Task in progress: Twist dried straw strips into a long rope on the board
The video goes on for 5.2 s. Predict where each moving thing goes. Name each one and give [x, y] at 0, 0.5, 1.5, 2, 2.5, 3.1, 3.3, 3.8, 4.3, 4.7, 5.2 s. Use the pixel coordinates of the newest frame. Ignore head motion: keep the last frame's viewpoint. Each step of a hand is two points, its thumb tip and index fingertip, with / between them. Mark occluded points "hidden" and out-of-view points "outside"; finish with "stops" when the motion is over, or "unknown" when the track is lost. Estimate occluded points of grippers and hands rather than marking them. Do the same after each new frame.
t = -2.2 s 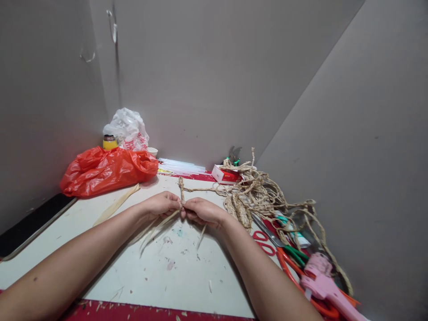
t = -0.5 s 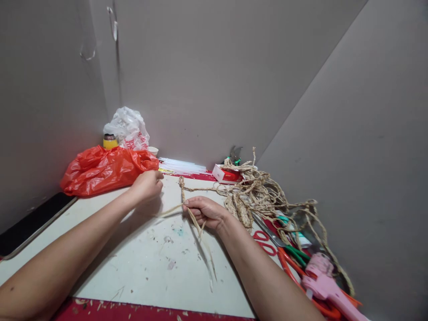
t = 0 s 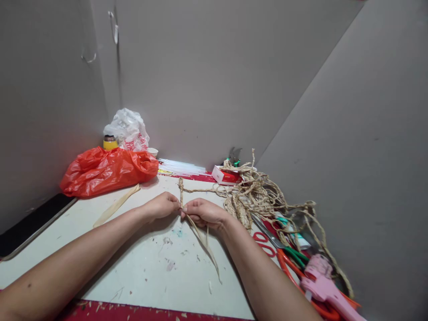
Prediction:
left hand: [181, 207]/[179, 214] [184, 211]/[178, 214] [186, 206]/[178, 206] [181, 211]/[179, 213] [182, 231]/[182, 232] [186, 202]/[184, 211] [183, 206]/[182, 214] [184, 212]/[179, 216] stops
right hand: [182, 210]/[184, 217] [187, 213]/[191, 219] [182, 197]/[184, 208] [180, 206]/[187, 214] [177, 211]/[187, 213] [184, 204]/[186, 210] [183, 207]/[184, 214] [188, 214]/[190, 219] [180, 228]/[180, 235] [188, 206]/[192, 215] [180, 206]/[185, 221]

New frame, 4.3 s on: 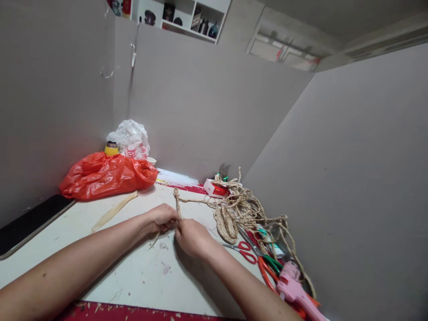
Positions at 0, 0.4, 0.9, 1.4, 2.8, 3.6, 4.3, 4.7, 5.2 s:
left hand: [184, 221]/[177, 221] [185, 222]/[178, 221] [184, 220]/[179, 223] [177, 219]/[175, 225] [180, 221]/[178, 229] [184, 221]/[177, 221] [188, 220]/[183, 225] [179, 221]/[174, 228] [186, 240]/[182, 246]
right hand: [177, 234]/[177, 240] [187, 213]/[190, 222] [178, 213]/[183, 227] [178, 214]/[182, 223] [181, 223]/[182, 231] [175, 235]/[177, 243] [180, 214]/[183, 228] [179, 215]/[185, 226] [183, 219]/[187, 223]

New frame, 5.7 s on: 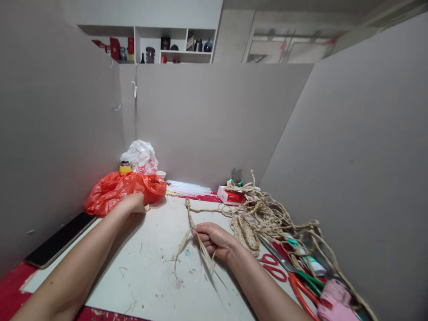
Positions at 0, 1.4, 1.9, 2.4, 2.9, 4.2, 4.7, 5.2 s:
wide dried straw strip: [145, 209] [193, 270] [192, 272] [190, 272] [189, 269] [193, 266] [194, 270] [194, 266]
left hand: [149, 209]/[143, 206] [187, 235]/[184, 233] [189, 235]/[185, 236] [191, 234]/[185, 237] [191, 235]/[185, 235] [192, 234]/[184, 234] [190, 238]/[186, 234] [189, 235]/[184, 230]
right hand: [194, 230]/[200, 234] [186, 230]/[195, 238] stops

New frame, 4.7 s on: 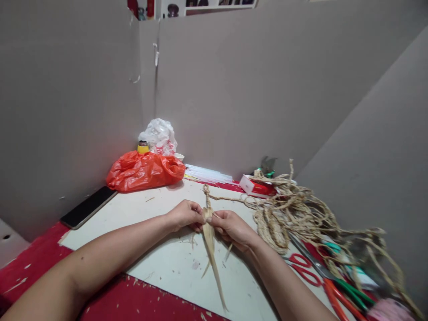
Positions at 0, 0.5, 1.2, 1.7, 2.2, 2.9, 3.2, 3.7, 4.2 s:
wide dried straw strip: [212, 254] [212, 251] [213, 208] [213, 244] [209, 247] [198, 241] [187, 237] [185, 237] [177, 238]
thin dried straw strip: hidden hidden [204, 191] [160, 168] [134, 204] stops
left hand: [208, 222]/[204, 218] [207, 219]/[201, 214] [209, 192]/[201, 188] [165, 170]/[162, 166] [212, 211]/[208, 216] [203, 204]/[197, 203] [203, 201]/[200, 204] [210, 206]/[210, 210] [209, 212]/[214, 217]
right hand: [205, 218]/[217, 226] [204, 216]/[215, 222] [208, 217]/[218, 223] [211, 220]/[219, 224] [206, 216]/[213, 222] [205, 213]/[210, 221] [208, 214]/[207, 219] [208, 210]/[209, 218] [209, 207]/[211, 217]

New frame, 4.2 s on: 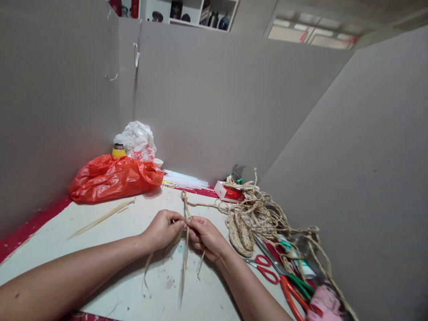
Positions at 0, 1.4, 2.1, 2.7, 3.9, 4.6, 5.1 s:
wide dried straw strip: [151, 255] [160, 254] [154, 237] [182, 262] [167, 236] [168, 246] [159, 253]
left hand: [185, 223]/[190, 228] [183, 221]/[187, 225] [180, 206]/[178, 211] [190, 234]/[187, 224] [182, 227]/[186, 225] [170, 212]/[171, 214] [184, 229]/[182, 228]
right hand: [185, 218]/[188, 228] [190, 224]/[192, 228] [188, 227]/[190, 231] [183, 224]/[190, 232] [190, 225]/[196, 233] [188, 225]/[191, 233] [190, 220]/[189, 231]

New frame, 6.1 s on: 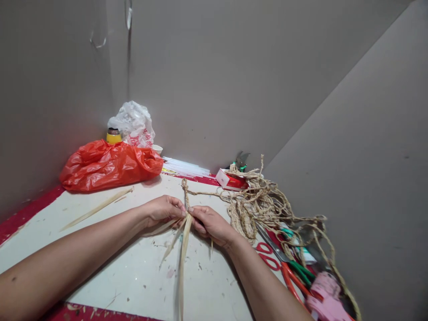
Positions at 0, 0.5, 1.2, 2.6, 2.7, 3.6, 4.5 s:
wide dried straw strip: [183, 259] [179, 260] [164, 248] [197, 253] [196, 252] hidden [165, 237]
left hand: [189, 217]/[185, 214] [188, 213]/[183, 213] [186, 215]/[187, 219] [185, 216]/[186, 226] [185, 216]/[185, 225] [184, 220]/[177, 224] [187, 219]/[183, 228]
right hand: [188, 208]/[197, 224] [185, 208]/[194, 224] [186, 210]/[188, 224] [184, 220]/[186, 229] [185, 221]/[187, 229] [181, 225]/[178, 236] [181, 215]/[186, 231]

